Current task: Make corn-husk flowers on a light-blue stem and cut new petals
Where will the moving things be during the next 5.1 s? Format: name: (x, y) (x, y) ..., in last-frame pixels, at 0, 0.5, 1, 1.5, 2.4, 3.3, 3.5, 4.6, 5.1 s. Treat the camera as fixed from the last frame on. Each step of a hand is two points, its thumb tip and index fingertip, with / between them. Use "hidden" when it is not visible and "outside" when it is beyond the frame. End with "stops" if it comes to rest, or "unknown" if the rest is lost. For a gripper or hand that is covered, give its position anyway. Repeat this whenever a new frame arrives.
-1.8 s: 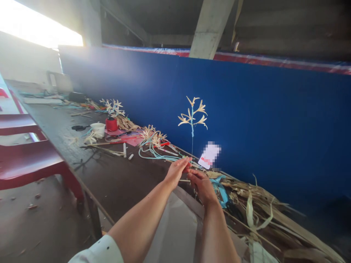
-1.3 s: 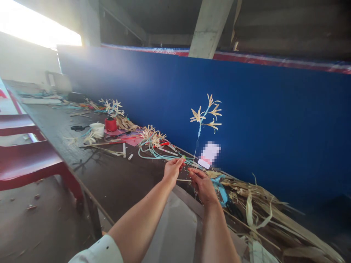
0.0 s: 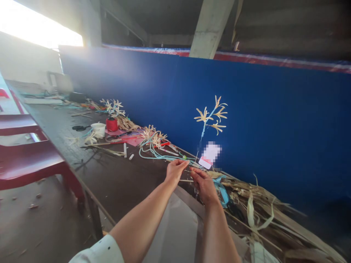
corn-husk flower sprig on light-blue stem: (204, 127) (206, 127) (206, 126) (216, 126) (219, 128) (217, 128) stops
left hand: (189, 160)/(187, 164) (189, 163)/(191, 164) (190, 164)/(191, 165) (190, 165)/(192, 166) (193, 165)/(193, 169) (191, 167)/(194, 169) (191, 167)/(194, 169) (195, 166)/(195, 171) (196, 167)/(194, 171)
right hand: (192, 172)/(191, 169) (193, 171)/(191, 168) (194, 170)/(192, 167) (197, 168)/(197, 165) stops

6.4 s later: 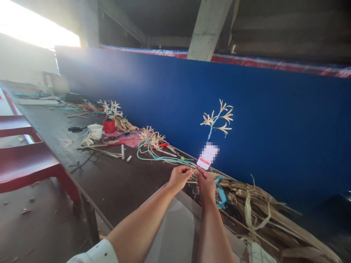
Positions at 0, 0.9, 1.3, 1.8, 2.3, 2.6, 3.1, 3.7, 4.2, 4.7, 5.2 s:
corn-husk flower sprig on light-blue stem: (211, 129) (213, 128) (224, 127) (228, 127) (221, 124) (223, 121) (217, 121) (205, 125) (207, 129) (196, 127) (202, 126)
left hand: (192, 170)/(193, 174) (192, 170)/(195, 171) (195, 169)/(194, 173) (194, 170)/(193, 175) (191, 167)/(191, 173) (189, 160)/(189, 163) (200, 160)/(201, 158) (193, 160)/(195, 160) (189, 161)/(190, 161) stops
right hand: (197, 170)/(196, 167) (198, 170)/(197, 166) (200, 169)/(199, 166) (202, 168)/(203, 165) (198, 166)/(198, 163) (198, 165)/(198, 162) (196, 165)/(196, 163) (192, 167)/(190, 164) (188, 172)/(184, 169) stops

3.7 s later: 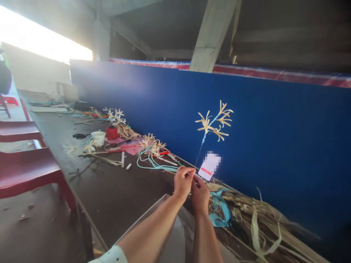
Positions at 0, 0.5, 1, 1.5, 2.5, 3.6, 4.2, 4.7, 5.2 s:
corn-husk flower sprig on light-blue stem: (206, 134) (208, 137) (197, 135) (203, 134) (205, 136) (239, 153) (242, 152) (232, 149) (234, 151)
left hand: (194, 170)/(195, 170) (190, 171)/(191, 171) (190, 173)/(192, 171) (191, 173)/(193, 172) (191, 175)/(194, 173) (208, 190)/(211, 189) (209, 192)/(212, 193) stops
right hand: (192, 177)/(191, 174) (188, 183)/(185, 180) (189, 183)/(186, 180) (190, 183)/(187, 179) (192, 184)/(190, 177) (219, 175)/(220, 171) stops

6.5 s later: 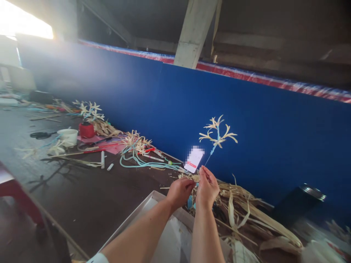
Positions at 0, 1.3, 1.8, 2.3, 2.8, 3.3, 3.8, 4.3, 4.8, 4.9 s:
corn-husk flower sprig on light-blue stem: (216, 145) (214, 145) (212, 145) (209, 146) (205, 142) (203, 139) (205, 141) (204, 141) stops
left hand: (194, 185)/(196, 186) (193, 186)/(197, 186) (194, 186)/(197, 186) (190, 177)/(191, 174) (200, 148)/(201, 151) (203, 147)/(203, 150) (203, 149)/(202, 151) (201, 147)/(203, 149) stops
right hand: (202, 168)/(203, 166) (202, 168)/(202, 166) (200, 168)/(202, 166) (199, 167)/(201, 166) (197, 168)/(196, 166) (192, 168)/(192, 165) stops

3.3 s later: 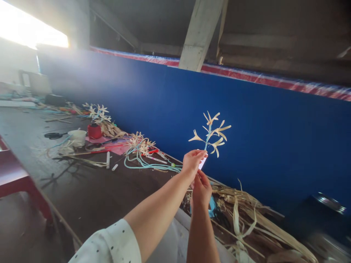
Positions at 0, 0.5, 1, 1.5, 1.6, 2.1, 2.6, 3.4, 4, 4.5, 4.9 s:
left hand: (206, 150)/(206, 153) (206, 152)/(205, 154) (204, 150)/(206, 153) (206, 148)/(207, 151) (206, 149)/(208, 152) (205, 149)/(208, 151) (200, 145)/(203, 147) (207, 149)/(210, 152) (203, 144)/(206, 147) (208, 146)/(209, 150) (204, 145)/(206, 147)

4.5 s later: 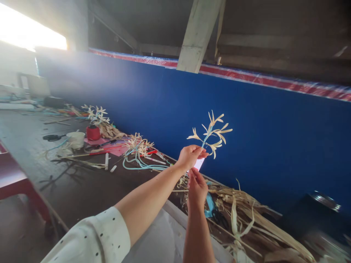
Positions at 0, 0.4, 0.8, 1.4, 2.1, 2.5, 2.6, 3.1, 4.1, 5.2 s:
left hand: (204, 147)/(206, 151) (201, 146)/(204, 147) (203, 149)/(205, 154) (199, 147)/(200, 150) (202, 149)/(205, 152) (204, 151)/(206, 157) (204, 151)/(205, 157) (201, 149)/(203, 155) (203, 150)/(204, 155) (189, 181)/(192, 185)

